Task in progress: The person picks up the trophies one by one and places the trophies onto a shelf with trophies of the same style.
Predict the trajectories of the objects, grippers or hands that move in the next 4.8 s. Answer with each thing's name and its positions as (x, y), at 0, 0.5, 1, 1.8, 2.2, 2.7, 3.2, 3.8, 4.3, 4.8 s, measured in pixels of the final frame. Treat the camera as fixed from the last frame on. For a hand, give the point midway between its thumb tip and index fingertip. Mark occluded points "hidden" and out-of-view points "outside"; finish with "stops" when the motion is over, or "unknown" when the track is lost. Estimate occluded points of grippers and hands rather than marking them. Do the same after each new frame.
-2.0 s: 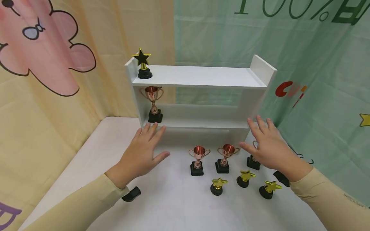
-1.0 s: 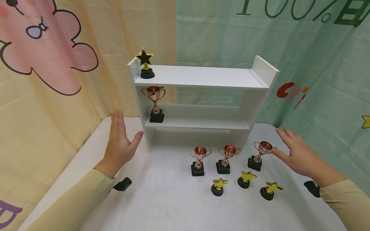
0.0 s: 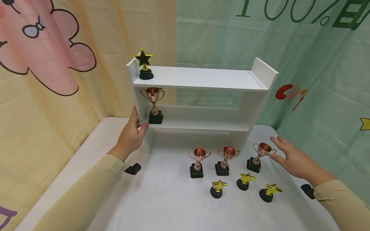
bronze cup trophy with black base: (258, 158) (258, 158) (258, 158) (258, 158) (258, 157) (258, 158) (258, 157) (257, 157) (259, 154) (264, 150)
right hand: (268, 147) (265, 146) (262, 148) (259, 150) (259, 150) (259, 150) (258, 149) (258, 149) (261, 144) (269, 139)

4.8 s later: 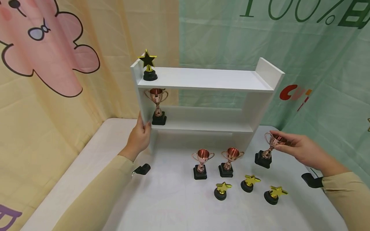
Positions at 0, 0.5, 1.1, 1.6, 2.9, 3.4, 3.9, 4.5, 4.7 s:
bronze cup trophy with black base: (269, 151) (272, 147) (263, 139) (252, 135) (233, 124) (220, 120) (207, 114) (196, 110) (193, 111)
right hand: (274, 140) (277, 134) (270, 127) (258, 122) (236, 112) (221, 107) (206, 102) (194, 98) (188, 98)

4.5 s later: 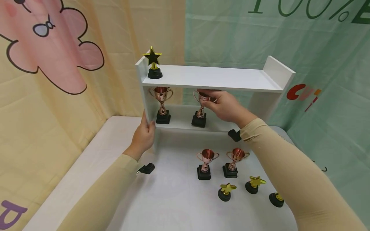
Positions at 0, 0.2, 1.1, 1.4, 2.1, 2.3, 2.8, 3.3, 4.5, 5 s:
bronze cup trophy with black base: (202, 110) (198, 110) (188, 109) (188, 109) stops
right hand: (199, 97) (194, 97) (182, 96) stops

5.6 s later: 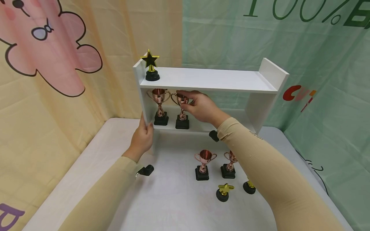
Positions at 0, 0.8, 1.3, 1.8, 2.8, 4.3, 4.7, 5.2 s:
right hand: (176, 99) (179, 98) (183, 98) (189, 100) (205, 112) (216, 136) unknown

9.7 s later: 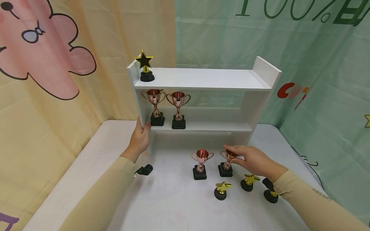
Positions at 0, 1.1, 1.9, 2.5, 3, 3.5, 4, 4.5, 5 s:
bronze cup trophy with black base: (228, 162) (230, 157) (231, 149) (227, 141) (223, 133) (217, 123) (212, 116) (209, 116) (207, 115)
right hand: (227, 155) (231, 148) (233, 140) (230, 131) (225, 122) (219, 112) (212, 105) (207, 104) (204, 102)

